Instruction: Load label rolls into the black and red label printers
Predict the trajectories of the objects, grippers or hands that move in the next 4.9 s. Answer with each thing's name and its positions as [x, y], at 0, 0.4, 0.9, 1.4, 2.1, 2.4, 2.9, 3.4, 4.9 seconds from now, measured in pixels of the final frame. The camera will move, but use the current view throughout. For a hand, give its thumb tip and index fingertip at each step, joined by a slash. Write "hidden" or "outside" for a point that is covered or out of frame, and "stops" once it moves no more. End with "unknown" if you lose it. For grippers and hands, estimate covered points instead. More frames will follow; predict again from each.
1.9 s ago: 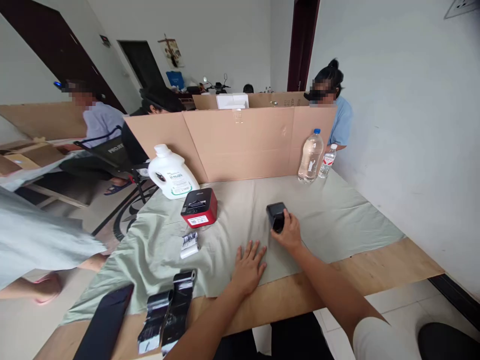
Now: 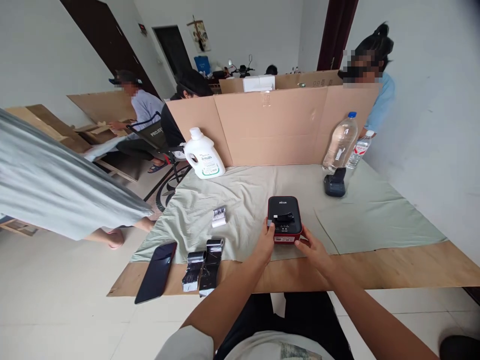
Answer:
black label roll: [214, 250] [214, 250] [214, 250] [214, 250] [214, 250] [214, 250] [214, 250] [214, 250] [284, 211]
black label roll: hidden hidden hidden hidden [282, 209] [282, 210] [268, 210] [203, 234] [202, 232]
left hand: [272, 221]/[270, 214] [270, 218]/[266, 209] [270, 222]/[274, 211] [270, 222]/[273, 206] [281, 211]/[282, 207] [283, 218]/[282, 214] [265, 210]/[266, 204] [204, 233]/[208, 223] [284, 217]/[284, 211]

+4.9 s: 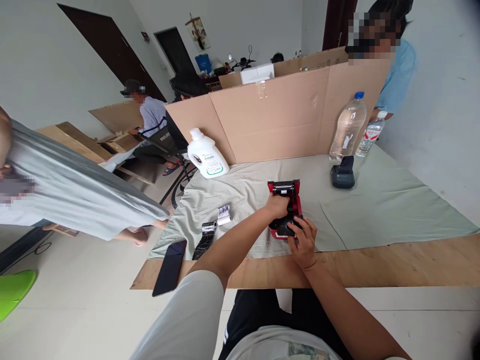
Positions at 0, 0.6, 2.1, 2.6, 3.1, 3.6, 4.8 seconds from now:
red and black label printer: [286, 214] [285, 215] [285, 214] [264, 195] [232, 184] stops
small black label printer: [343, 175] [343, 175] [343, 175] [343, 175] [343, 175] [339, 170] [286, 224]
left hand: [287, 212]/[287, 206] [283, 204]/[291, 203] [271, 221]/[276, 211] [252, 199]/[250, 190] [222, 184]/[222, 179] [274, 218]/[274, 205] [274, 237]/[276, 221]
right hand: [292, 234]/[287, 225] [293, 234]/[288, 224] [283, 231]/[298, 211] [266, 211]/[276, 191] [235, 198]/[239, 183] [327, 175]/[349, 164] [296, 216]/[291, 215]

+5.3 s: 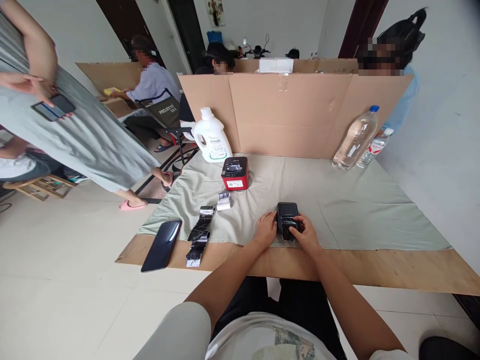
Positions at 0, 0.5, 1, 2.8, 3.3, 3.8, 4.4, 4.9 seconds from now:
black label roll: hidden hidden hidden [291, 209] [290, 210] [291, 211] [286, 207] [243, 248]
left hand: [274, 222]/[277, 212] [277, 213]/[277, 211] [277, 215]/[275, 213] [290, 214]/[291, 210] [288, 214]/[290, 209] [288, 214]/[291, 208] [285, 213]/[287, 205] [248, 255]/[249, 245]
right hand: [291, 227]/[292, 219] [290, 218]/[294, 211] [289, 219]/[296, 208] [303, 213]/[298, 209] [303, 214]/[298, 210] [303, 213]/[297, 211] [302, 213]/[297, 211] [282, 232]/[278, 223]

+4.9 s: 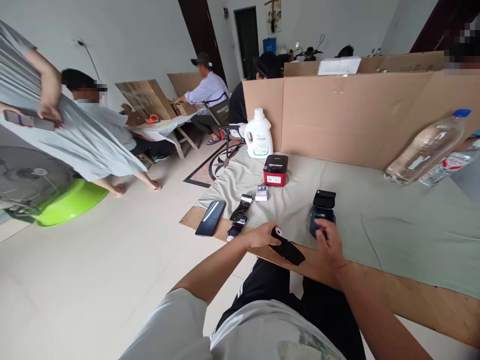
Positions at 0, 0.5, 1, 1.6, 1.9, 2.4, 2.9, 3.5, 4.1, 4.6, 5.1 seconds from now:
black label roll: [245, 202] [245, 202] [248, 200] [290, 209] [323, 215] [326, 215] [325, 213] [325, 218] hidden hidden hidden
black label roll: [278, 236] [252, 221] [253, 216] stops
left hand: [281, 244]/[282, 235] [253, 219]/[261, 214] [245, 202]/[253, 195] [289, 216]/[296, 209] [324, 219]/[328, 213] [325, 218]/[328, 212] [328, 217]/[326, 212] [323, 197]/[325, 197] [316, 215]/[326, 214] [311, 217]/[326, 213] [318, 236]/[328, 218]
right hand: [317, 231]/[314, 223] [291, 245]/[287, 240] [291, 246]/[287, 242] [303, 231]/[303, 220] [321, 234]/[324, 226] [329, 227]/[327, 225] [328, 226]/[326, 224] [329, 227]/[326, 227] [331, 231]/[331, 229] [333, 232]/[332, 233] [322, 228]/[326, 216]

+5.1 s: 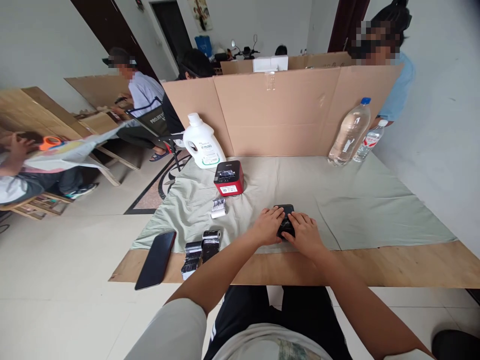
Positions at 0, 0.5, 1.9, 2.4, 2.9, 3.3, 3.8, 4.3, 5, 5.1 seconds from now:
red and black label printer: [229, 178] [229, 178] [228, 177] [274, 192] [286, 209] [285, 209] [286, 210] stops
small black label printer: [285, 220] [283, 218] [341, 182] stops
black label roll: hidden hidden hidden hidden hidden hidden hidden [287, 202] [287, 202] [271, 210]
left hand: [283, 237]/[288, 216] [279, 242]/[273, 218] [211, 174]/[218, 176] unknown
right hand: [284, 229]/[286, 215] [274, 231]/[288, 210] unknown

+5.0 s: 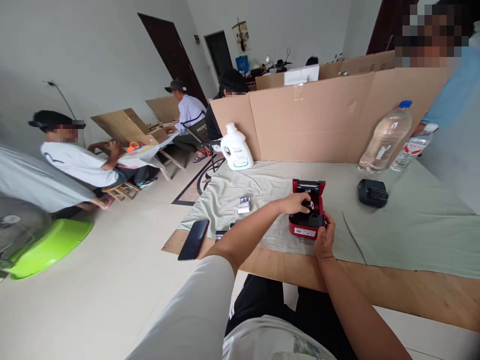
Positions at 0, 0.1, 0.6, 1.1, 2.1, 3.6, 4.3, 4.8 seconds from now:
red and black label printer: [307, 215] [309, 214] [307, 215] [307, 214] [308, 213] [307, 212] [306, 212] [276, 180]
black label roll: [307, 205] [291, 211] [222, 220] stops
black label roll: [233, 227] [233, 227] [233, 227] [237, 230] [308, 206] hidden hidden hidden
left hand: [306, 212]/[310, 203] [290, 211]/[293, 205] [233, 217]/[231, 213] [234, 231]/[240, 226] [306, 212]/[308, 205] [299, 229]/[306, 210] [299, 232]/[300, 206] [274, 191]/[268, 176]
right hand: [322, 227]/[325, 213] [322, 227]/[325, 213] [319, 226]/[325, 213] [317, 225]/[324, 214] [306, 227]/[319, 215] [301, 229]/[316, 212] [304, 228]/[315, 210] [278, 196]/[285, 182]

